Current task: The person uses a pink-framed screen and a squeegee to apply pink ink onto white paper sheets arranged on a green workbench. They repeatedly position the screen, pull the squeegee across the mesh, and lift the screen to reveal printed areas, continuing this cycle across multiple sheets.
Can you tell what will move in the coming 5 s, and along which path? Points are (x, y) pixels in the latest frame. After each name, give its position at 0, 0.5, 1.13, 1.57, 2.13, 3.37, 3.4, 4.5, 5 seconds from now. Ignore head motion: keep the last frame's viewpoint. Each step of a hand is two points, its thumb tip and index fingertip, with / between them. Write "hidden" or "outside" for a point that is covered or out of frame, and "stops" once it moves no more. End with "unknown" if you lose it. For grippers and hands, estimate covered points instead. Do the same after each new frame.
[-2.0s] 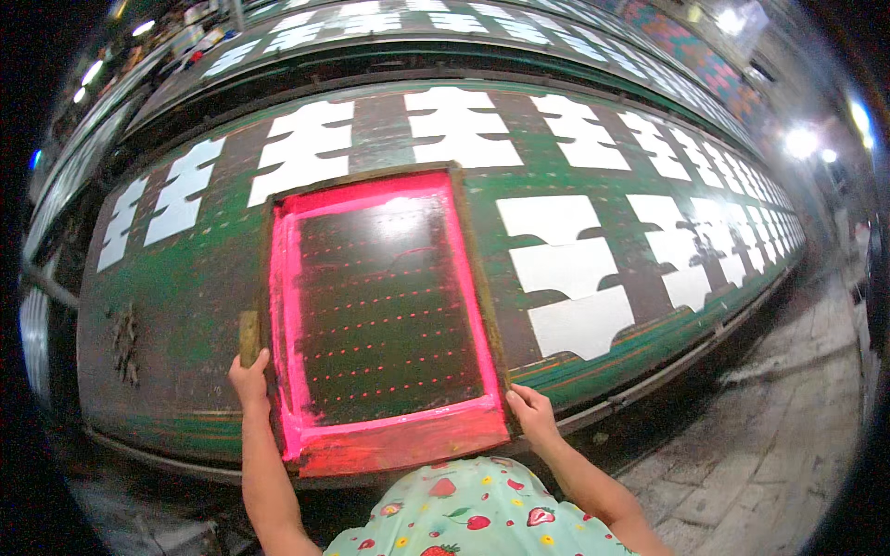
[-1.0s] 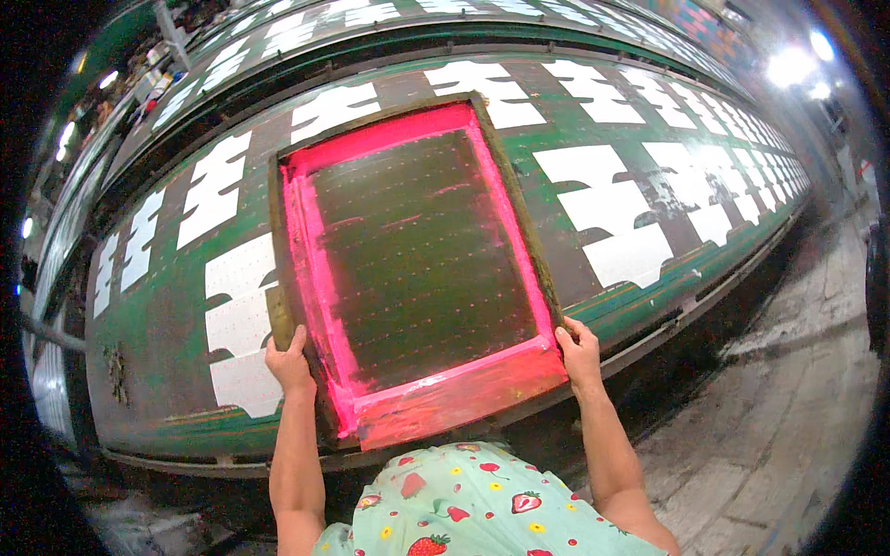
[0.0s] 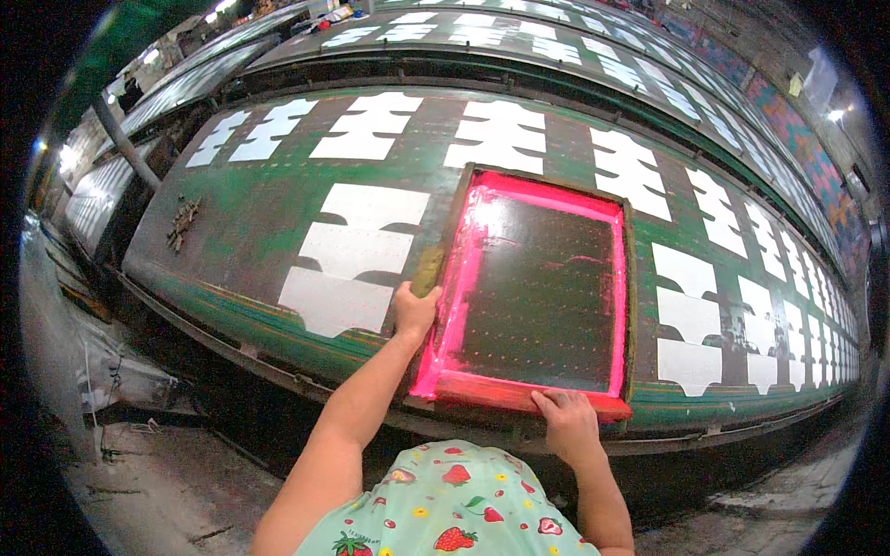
pink-edged wooden printing screen: (534, 292) (539, 301) (530, 302) (528, 292) (532, 300) (538, 305) (538, 304) (564, 297) (647, 312)
red ink-stained squeegee: (531, 399) (530, 406) (548, 264) (551, 198) (552, 241) (518, 412) (519, 413) (561, 416) (656, 422)
left hand: (438, 288)/(420, 285) (429, 278)/(417, 270) (417, 287)/(411, 280) (406, 291)/(403, 294) (408, 283)/(407, 298) (420, 284)/(407, 284) (419, 284)/(406, 284) (445, 281)/(436, 275) (583, 313)/(571, 306)
right hand: (548, 417)/(538, 396) (539, 417)/(526, 396) (550, 269)/(540, 257) (554, 203)/(545, 196) (556, 243)/(550, 238) (611, 405)/(619, 390) (623, 400)/(630, 386) (659, 386)/(648, 394) (711, 394)/(706, 392)

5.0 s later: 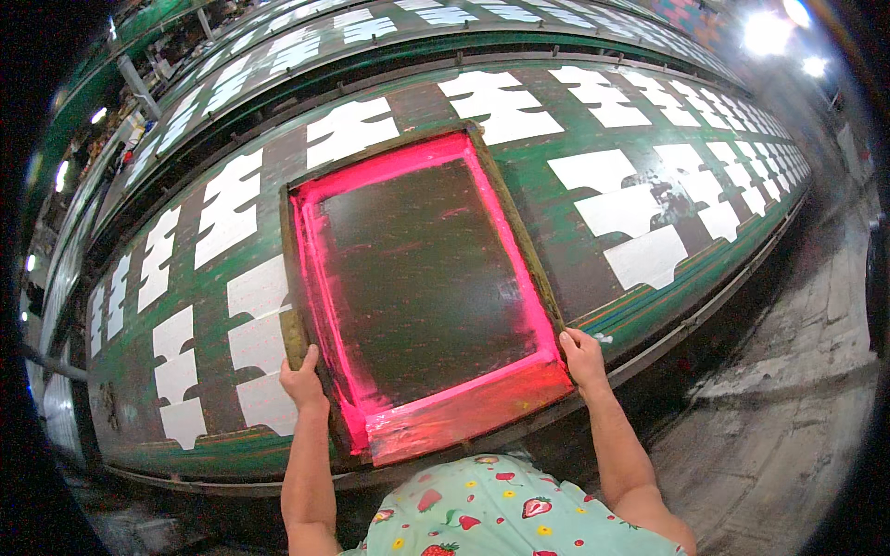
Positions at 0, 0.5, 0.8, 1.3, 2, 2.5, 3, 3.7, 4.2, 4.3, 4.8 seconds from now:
pink-edged wooden printing screen: (420, 285) (456, 276) (463, 278) (460, 273) (466, 285) (455, 281) stops
red ink-stained squeegee: (470, 414) (525, 396) (525, 396) (508, 387) (469, 300) (433, 185) (439, 181) (496, 359) (521, 414) (528, 414) (553, 400)
left hand: (312, 347)/(303, 343) (357, 336)/(345, 337) (365, 334)/(351, 337) (365, 323)/(347, 327) (352, 335)/(340, 327) (344, 349)/(332, 348) (341, 350)/(318, 348) outside outside outside (543, 418)/(527, 404)
right hand: (562, 334)/(562, 330) (598, 324)/(598, 317) (545, 410)/(529, 391) (534, 380)/(507, 370) (483, 300)/(465, 290) (439, 191)/(425, 187) (445, 187)/(434, 183) (516, 353)/(492, 345) (508, 421)/(505, 388) (513, 425)/(508, 391) (609, 338)/(606, 321)

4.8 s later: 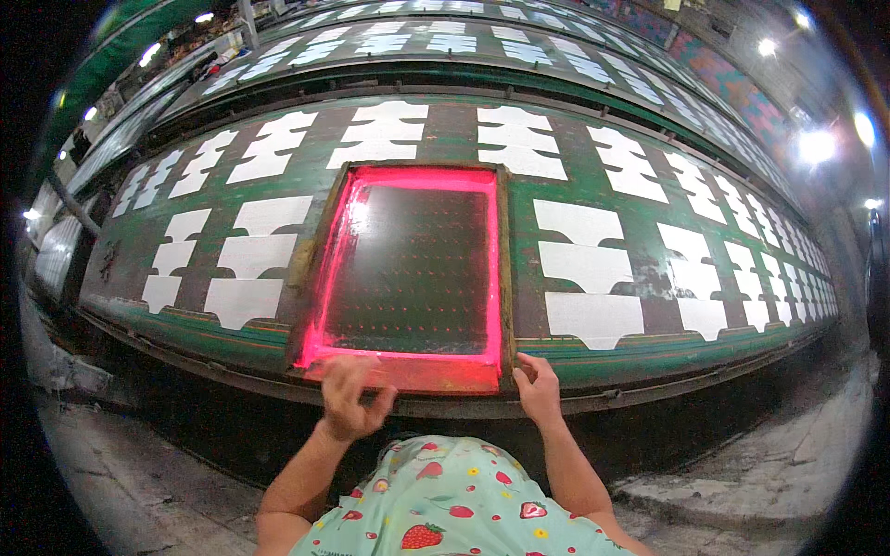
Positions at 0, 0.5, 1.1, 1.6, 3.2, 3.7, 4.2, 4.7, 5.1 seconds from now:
pink-edged wooden printing screen: (412, 271) (414, 279) (425, 274) (519, 276) (573, 288) (574, 289) (570, 289) stops
red ink-stained squeegee: (403, 374) (403, 378) (421, 374) (558, 376) (622, 360) (613, 321) (588, 212) (584, 192) (602, 240)
left hand: (392, 387)/(374, 359) (307, 277)/(295, 284) (311, 273)/(305, 271) (428, 280)/(416, 277) (497, 282)/(479, 273) (497, 281)/(480, 271) (490, 290)/(476, 282) (486, 293)/(472, 289) (486, 286)/(471, 283)
right hand: (516, 371)/(521, 356) (515, 360)/(517, 354) (528, 350)/(531, 343) (619, 348)/(622, 342) (620, 377)/(604, 363) (605, 340)/(594, 323) (579, 221)/(569, 212) (578, 201)/(569, 194) (593, 251)/(579, 244)

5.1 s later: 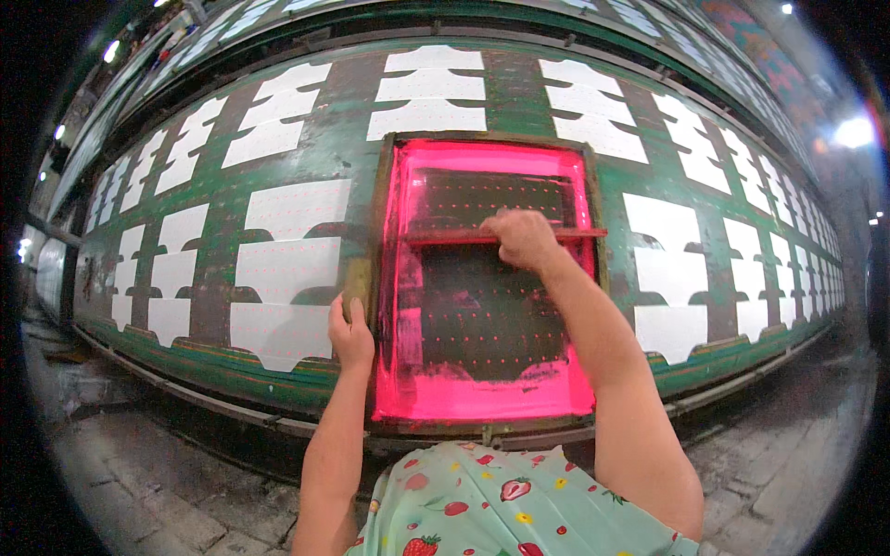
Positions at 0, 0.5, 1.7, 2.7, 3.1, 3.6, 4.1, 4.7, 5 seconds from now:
pink-edged wooden printing screen: (489, 278) (490, 290) (494, 280) (605, 269) (657, 278) (662, 279) stops
red ink-stained squeegee: (506, 236) (502, 382) (488, 408) (603, 393) (658, 388) (657, 387) (680, 375) (679, 365) (676, 284)
left hand: (354, 299)/(345, 291) (363, 290)/(350, 279) (360, 291)/(340, 296) (484, 283)/(467, 278) (584, 301)/(563, 299) (595, 300)/(572, 299) (596, 293)/(569, 295) (581, 251)/(571, 252) (581, 257)/(574, 257)
right hand: (508, 242)/(489, 231) (500, 389)/(488, 376) (593, 365)/(593, 356) (672, 348)/(673, 337) (709, 347)/(708, 336) (700, 378)/(707, 357) (684, 380)/(676, 368) (682, 369)/(677, 355) (680, 289)/(672, 276)

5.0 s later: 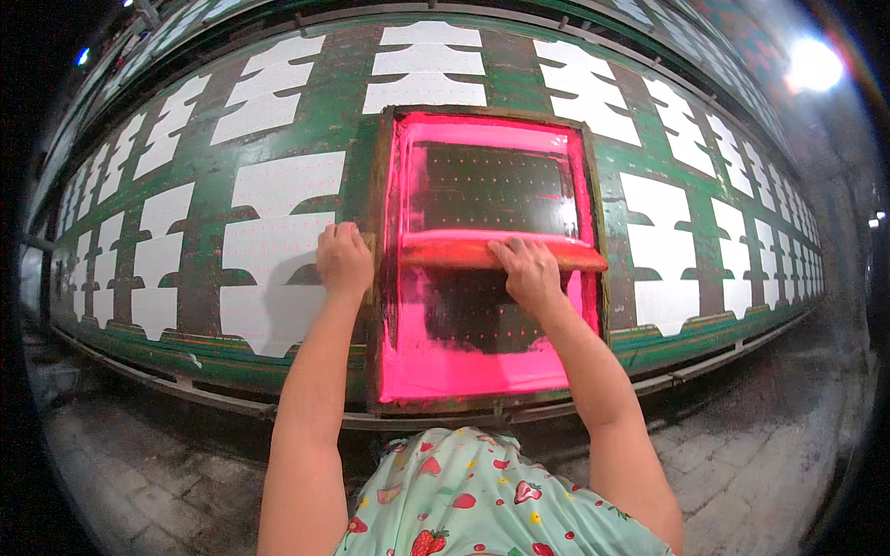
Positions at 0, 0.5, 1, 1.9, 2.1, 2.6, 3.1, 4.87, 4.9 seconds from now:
pink-edged wooden printing screen: (489, 256) (483, 240) (483, 239) (494, 252) (493, 257) (502, 259) (496, 254) (665, 259) (667, 262)
red ink-stained squeegee: (503, 256) (499, 140) (500, 141) (503, 375) (500, 390) (495, 388) (494, 391) (667, 366) (668, 365)
left hand: (354, 229)/(352, 229) (348, 235)/(346, 235) (348, 236)/(345, 235) (361, 218)/(356, 223) (357, 214)/(351, 219) (341, 219)/(334, 228) (337, 219)/(330, 240) (568, 219)/(570, 241) (567, 218)/(569, 241)
right hand: (513, 262)/(495, 245) (504, 142)/(491, 136) (507, 140)/(496, 133) (509, 384)/(495, 368) (487, 405)/(489, 380) (602, 351)/(606, 338) (597, 345)/(590, 344) (704, 338)/(705, 330) (705, 341)/(709, 330)

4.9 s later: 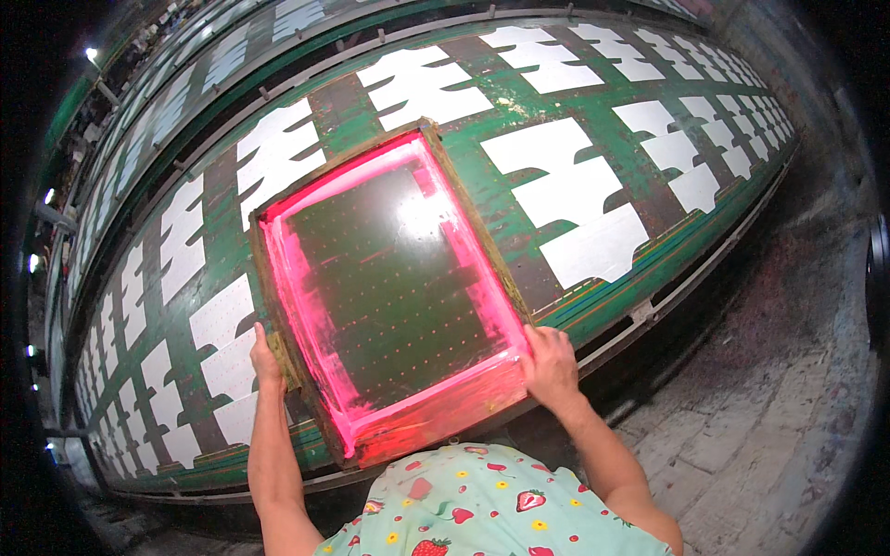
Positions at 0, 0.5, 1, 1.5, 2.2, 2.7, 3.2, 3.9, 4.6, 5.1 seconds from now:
red ink-stained squeegee: (445, 414) (435, 404) (443, 401) (410, 342) (351, 185) (361, 195) (404, 309) (445, 399) (452, 403) (452, 403)
left hand: (255, 323)/(282, 331) (282, 343)/(291, 341) (295, 349)/(285, 341) (295, 357)/(285, 348) (293, 371)/(286, 362) (293, 372)/(288, 364) (290, 360)/(284, 352) (290, 350)/(284, 343) (271, 428)/(260, 431) (304, 504)/(293, 503)
right hand: (524, 353)/(529, 333) (461, 413)/(441, 401) (461, 408)/(440, 397) (419, 345)/(398, 336) (363, 182)/(349, 181) (367, 190)/(361, 189) (416, 305)/(405, 302) (440, 423)/(434, 397) (542, 216)/(541, 182) (559, 138)/(568, 116)

